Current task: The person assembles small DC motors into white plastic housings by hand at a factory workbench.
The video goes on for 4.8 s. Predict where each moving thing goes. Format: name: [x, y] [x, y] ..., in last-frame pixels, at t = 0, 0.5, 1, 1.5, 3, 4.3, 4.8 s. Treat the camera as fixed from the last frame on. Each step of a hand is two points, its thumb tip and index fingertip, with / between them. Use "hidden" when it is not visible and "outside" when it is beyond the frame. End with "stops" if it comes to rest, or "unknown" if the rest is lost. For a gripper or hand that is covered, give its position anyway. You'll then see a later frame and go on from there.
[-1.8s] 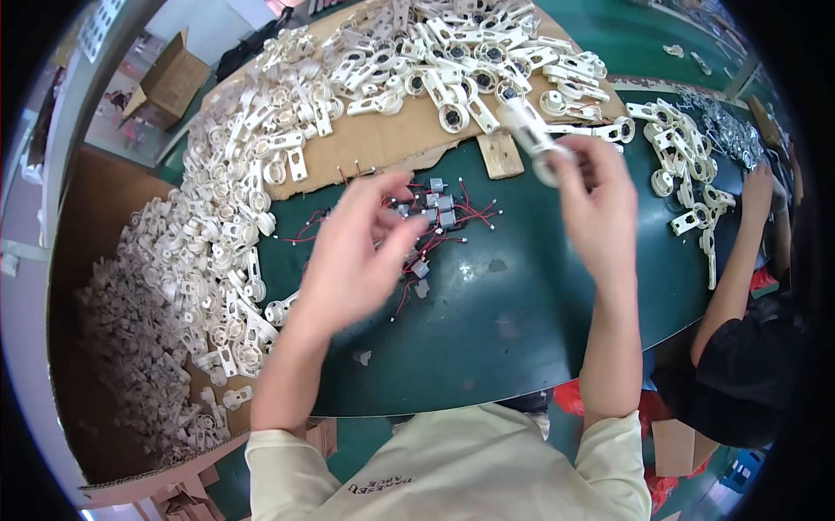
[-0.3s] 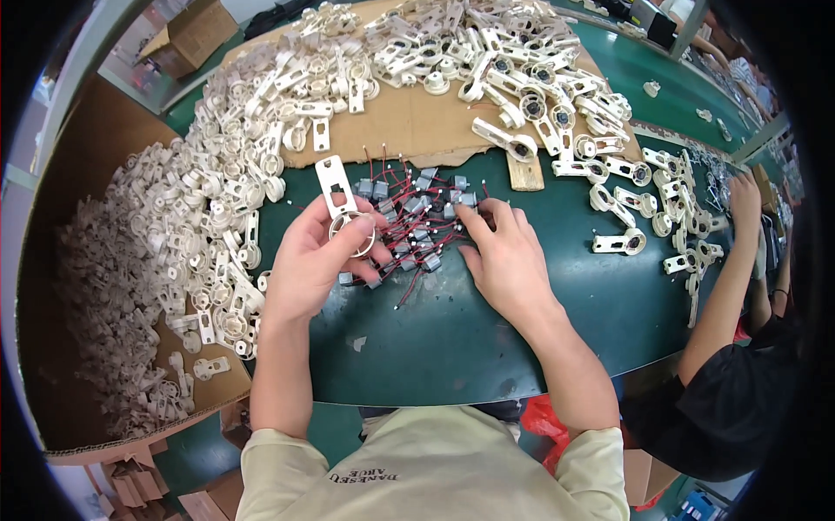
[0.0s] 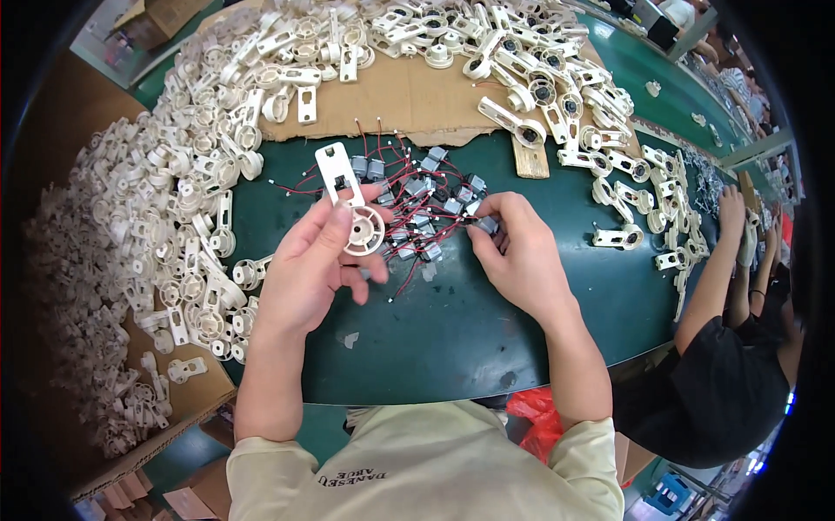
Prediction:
white plastic housing: [350, 199] [381, 204] [400, 216] [378, 210] [425, 229] [419, 229] [434, 236]
small DC motor with wires: [487, 225] [501, 231] [465, 252] [463, 259] [458, 255] [425, 263] [430, 262]
left hand: [345, 206]/[370, 189] [375, 220]/[403, 201] [381, 228]/[400, 204] [376, 228]/[377, 200] [441, 275]/[425, 227] [424, 266]/[430, 233] [448, 277]/[446, 240]
right hand: [478, 232]/[484, 209] [497, 251]/[494, 213] [462, 269]/[459, 241] [457, 275]/[461, 238] [449, 275]/[465, 240] [449, 272]/[454, 245] [456, 254]/[453, 234]

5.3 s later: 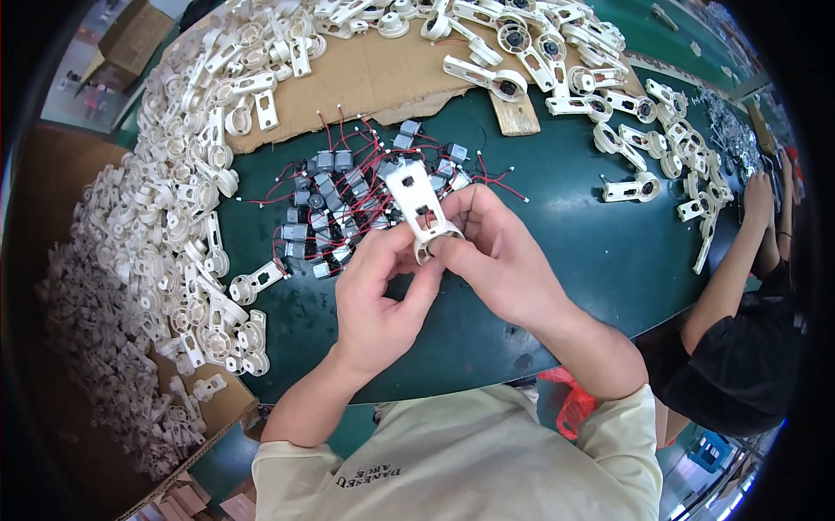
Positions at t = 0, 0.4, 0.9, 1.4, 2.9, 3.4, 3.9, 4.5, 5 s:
white plastic housing: [424, 214] [410, 213] [592, 110] [626, 170] stops
white plastic housing: hidden hidden hidden hidden [334, 202] [352, 207] [344, 204] [363, 201] [365, 202]
small DC motor with wires: hidden hidden hidden hidden [453, 266] [442, 282] [397, 302] [422, 261] [422, 261]
left hand: [428, 261]/[421, 222] [431, 263]/[413, 233] [300, 187]/[282, 148] [236, 95]/[239, 80] [319, 225]/[356, 191] [347, 228]/[377, 203] [336, 225]/[368, 197] [358, 230]/[374, 181] [371, 235]/[365, 185]
right hand: [431, 239]/[434, 216] [428, 252]/[425, 221] [615, 130]/[620, 111] [514, 158]/[510, 139] [464, 237]/[439, 225] [482, 253]/[445, 255] [432, 317]/[406, 292] [438, 270]/[448, 218] [429, 289]/[440, 230]

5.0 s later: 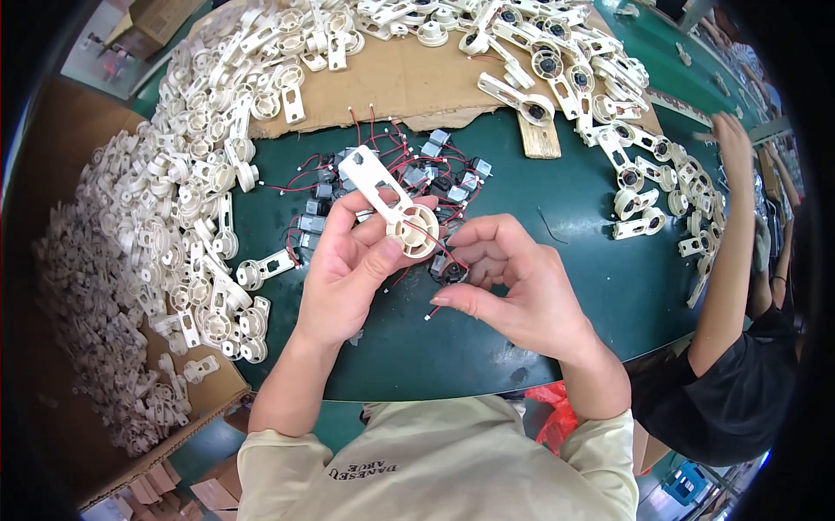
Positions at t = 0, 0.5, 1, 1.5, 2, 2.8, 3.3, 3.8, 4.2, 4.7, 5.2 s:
white plastic housing: [391, 203] [408, 214] [383, 207] [383, 206] [430, 225] [406, 226] [422, 230] [434, 236] [431, 230] [460, 190] [597, 159]
small DC motor with wires: hidden hidden hidden [473, 243] [463, 251] [423, 260] [430, 259] [437, 258] [443, 258] [483, 223] hidden
left hand: [395, 237]/[392, 187] [412, 252]/[406, 203] [398, 242]/[389, 203] [402, 242]/[384, 189] [441, 270]/[439, 230] [421, 259]/[422, 220] [440, 264]/[443, 227] [447, 278]/[444, 244] [447, 275]/[427, 241] [448, 292]/[429, 228] [380, 242]/[379, 207]
right hand: [443, 295]/[460, 240] [445, 293]/[459, 246] [460, 280]/[452, 254] [470, 257]/[474, 227] [461, 267]/[468, 239] [456, 261]/[447, 233] [454, 250]/[461, 235] [447, 252]/[455, 240] [443, 261]/[447, 229] [490, 232]/[496, 201] [541, 211]/[547, 209]

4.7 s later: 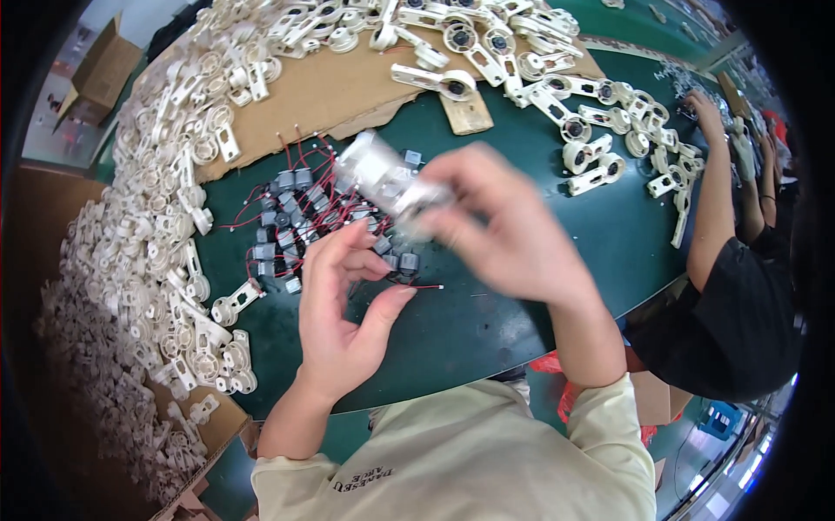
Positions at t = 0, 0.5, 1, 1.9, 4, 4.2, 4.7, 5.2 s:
white plastic housing: [391, 185] [535, 121] stops
small DC motor with wires: [408, 264] [408, 264] [425, 269] [438, 218] [426, 255] hidden hidden hidden
white plastic housing: [224, 134] [224, 134] [224, 134] [246, 214] [330, 190] [368, 190] [373, 205] [381, 207]
left hand: [404, 288]/[368, 229] [325, 254]/[314, 220] [219, 150]/[212, 154] [215, 212]/[250, 190] [343, 226]/[321, 180] [358, 247]/[345, 205] [306, 157]/[285, 124] unknown
right hand: [430, 219]/[429, 186] [492, 186]/[499, 181] [409, 283]/[410, 258] [426, 227]/[418, 207] [427, 275]/[404, 255] [423, 240]/[412, 205] [430, 225]/[425, 184] [442, 203]/[438, 191]

